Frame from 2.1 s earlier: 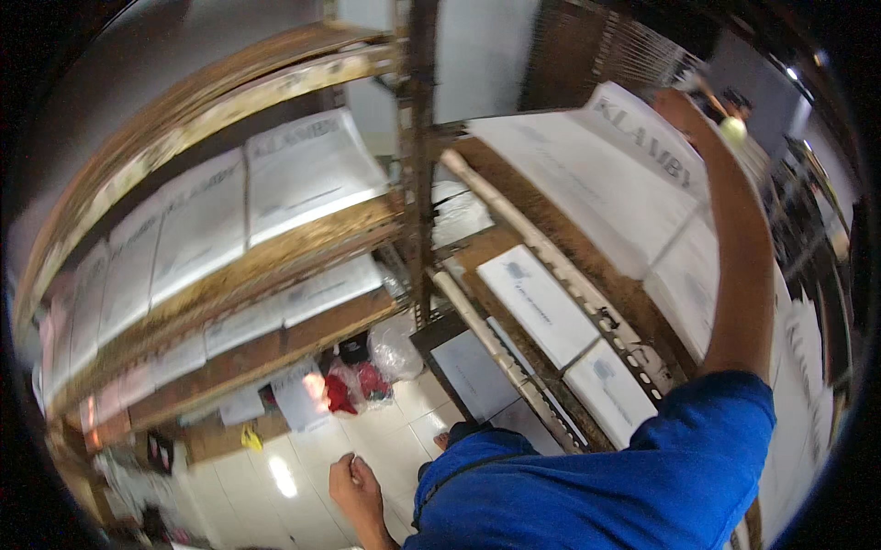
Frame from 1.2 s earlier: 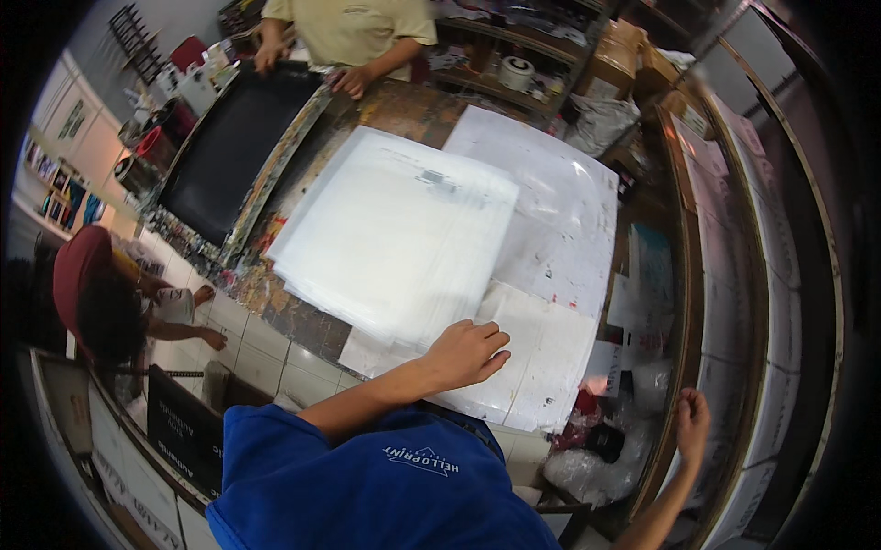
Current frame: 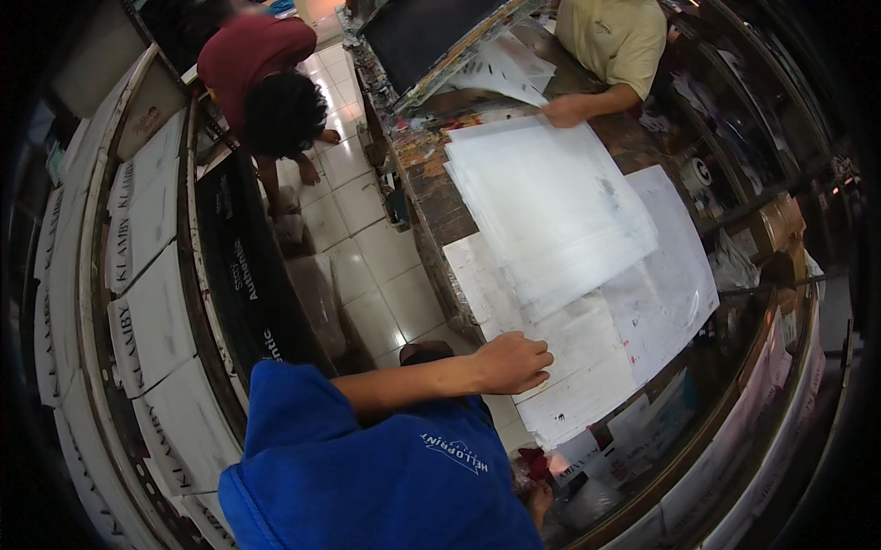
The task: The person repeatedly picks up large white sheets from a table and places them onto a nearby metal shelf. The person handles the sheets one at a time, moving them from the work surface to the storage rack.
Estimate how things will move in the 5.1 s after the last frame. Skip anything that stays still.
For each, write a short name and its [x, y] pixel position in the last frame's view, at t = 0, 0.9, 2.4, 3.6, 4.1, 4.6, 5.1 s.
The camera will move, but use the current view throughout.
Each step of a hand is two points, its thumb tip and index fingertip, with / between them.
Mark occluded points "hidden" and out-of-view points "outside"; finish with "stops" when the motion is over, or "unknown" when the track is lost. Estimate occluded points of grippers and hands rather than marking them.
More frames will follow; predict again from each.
white KLAMBY printed sheet: [502, 69] [575, 201] outside hidden hidden hidden hidden
left hand: [544, 377]/[539, 365] [638, 296]/[641, 284] [556, 547]/outside [473, 500]/[483, 506] [469, 484]/[479, 494] [485, 423]/[504, 422] [519, 276]/[532, 266]
right hand: [537, 483]/[536, 481] [457, 501]/[459, 499] unknown

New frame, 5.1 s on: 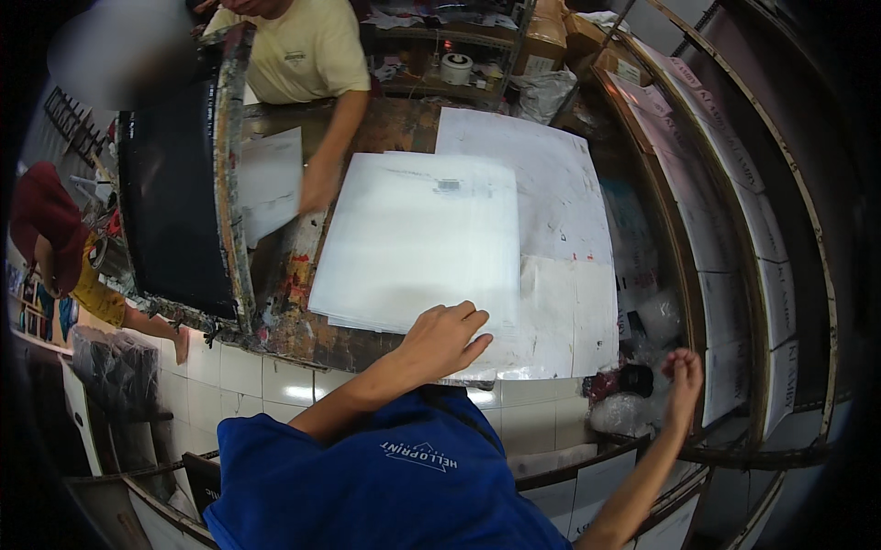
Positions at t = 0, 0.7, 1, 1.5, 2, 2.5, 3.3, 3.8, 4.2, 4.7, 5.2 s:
white KLAMBY printed sheet: [270, 186] [465, 236] [493, 241] [535, 241] [678, 406] hidden outside outside hidden hidden hidden
left hand: [486, 339]/[483, 321] [548, 265]/[542, 253] [582, 289]/[575, 276] [588, 292]/[593, 284] [647, 429]/[663, 427] [639, 438]/[647, 428] [571, 488]/[581, 481] [564, 496]/[574, 489] [540, 490]/[554, 484] [507, 394]/[511, 377] [480, 343]/[482, 325]
right hand: [680, 361]/[676, 359] [537, 469]/[538, 471] [538, 464]/[538, 467] [577, 428]/[578, 422] [670, 423]/[661, 422] unknown

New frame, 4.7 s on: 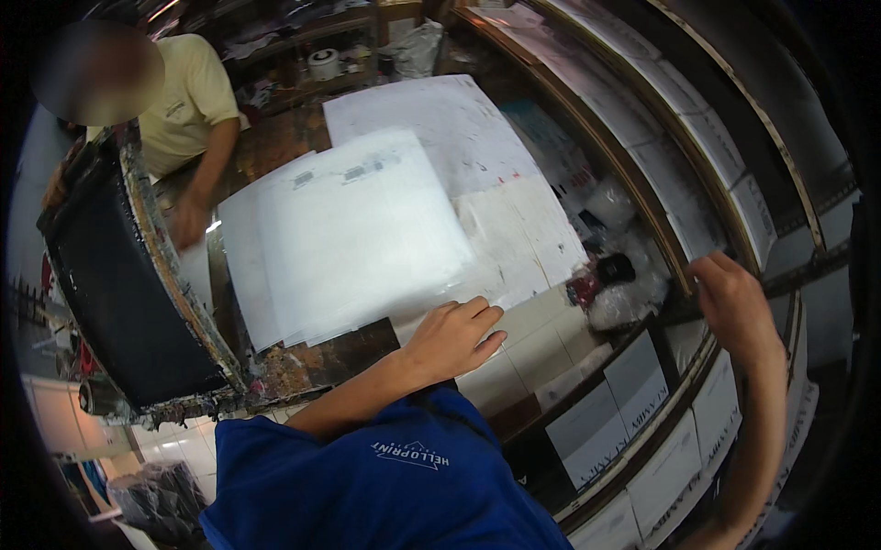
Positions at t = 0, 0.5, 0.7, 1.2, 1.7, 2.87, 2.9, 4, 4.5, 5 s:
white KLAMBY printed sheet: [195, 268] [195, 268] [195, 268] [354, 211] [375, 199] [639, 540] outside outside outside hidden
left hand: [502, 337]/[498, 319] [454, 301]/[448, 284] [457, 294]/[449, 279] [464, 227]/[454, 215] [478, 195]/[472, 192] [591, 511]/[629, 501] [593, 511]/[631, 499] [525, 506]/[538, 500] [517, 494]/[530, 485] [510, 468]/[525, 455]
right hand: [711, 286]/[702, 274] [551, 365]/[553, 374] [521, 420]/[519, 425] [511, 430]/[511, 427] [497, 447]/[496, 446] outside/[660, 546] outside unknown

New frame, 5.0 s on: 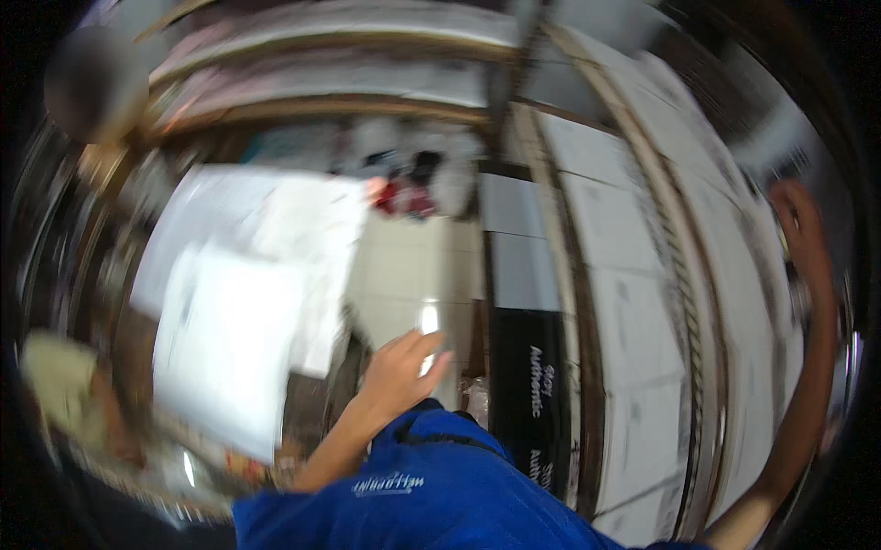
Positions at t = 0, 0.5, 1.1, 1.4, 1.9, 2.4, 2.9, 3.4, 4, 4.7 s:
white KLAMBY printed sheet: hidden hidden [181, 372] [217, 325] [230, 302] [226, 295] [231, 292] [295, 212] [545, 356] outside
left hand: [445, 357]/[440, 338] [355, 363]/[341, 350] [287, 313]/[275, 314] [278, 265]/[265, 269] [307, 244]/[307, 244] [299, 236]/[296, 236] [287, 218]/[285, 221] [348, 228]/[344, 225] [538, 363]/[547, 352] [557, 421]/[559, 412]
right hand: [781, 202]/[779, 200] [396, 185]/[387, 183] [512, 379]/[509, 376] [508, 393]/[504, 390] [498, 394]/[495, 393] [486, 375]/[483, 373] [488, 385]/[485, 384] [453, 316]/[451, 300] [585, 360]/[584, 348] unknown

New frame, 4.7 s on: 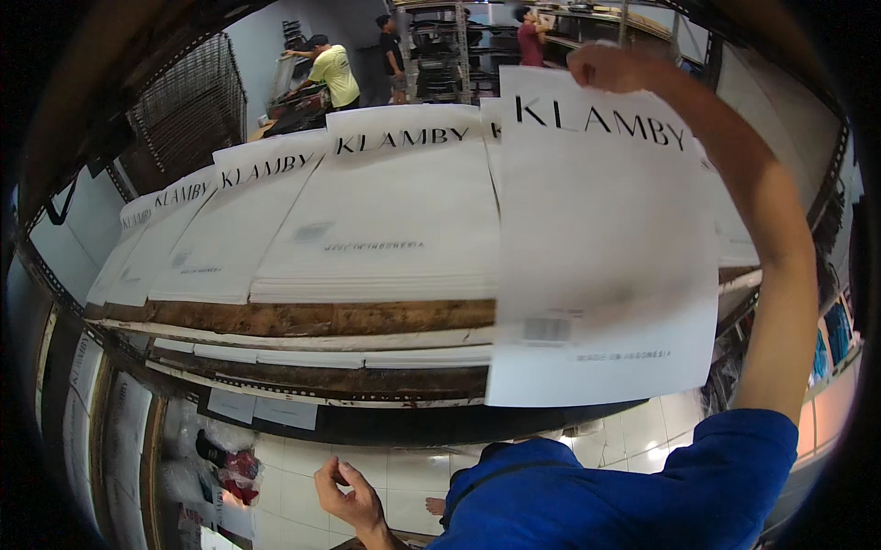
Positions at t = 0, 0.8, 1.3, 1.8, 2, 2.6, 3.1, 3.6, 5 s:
white KLAMBY printed sheet: [603, 241] [570, 214] stops
white KLAMBY printed sheet: hidden hidden hidden hidden outside outside outside [464, 436] [677, 214]
left hand: [340, 467]/[335, 461] [388, 497]/[379, 495] [352, 545]/[343, 549] outside outside outside outside [368, 518]/[371, 522] [477, 519]/[479, 526]
right hand: [595, 81]/[588, 81] [538, 103]/[540, 104] unknown

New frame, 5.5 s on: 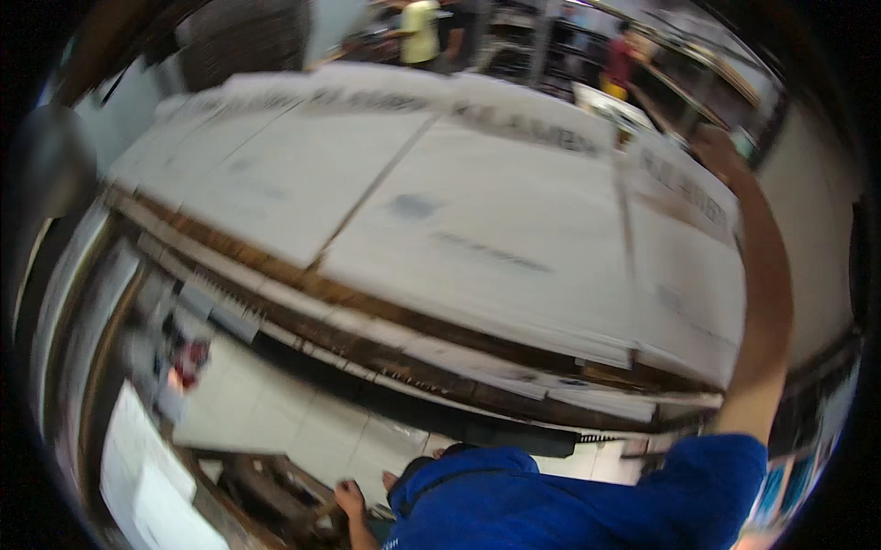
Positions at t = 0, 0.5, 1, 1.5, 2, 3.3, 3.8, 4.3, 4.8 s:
white KLAMBY printed sheet: hidden outside outside [178, 542] [192, 501] [636, 355] [638, 332] [634, 324] hidden
left hand: [349, 480]/[350, 485] [281, 451]/[282, 450] [177, 504]/[171, 506] [175, 515]/[176, 514] [213, 502]/[209, 502] [412, 524]/[410, 526] [422, 538]/[420, 541] [402, 523]/[399, 525] [303, 496]/[301, 498]

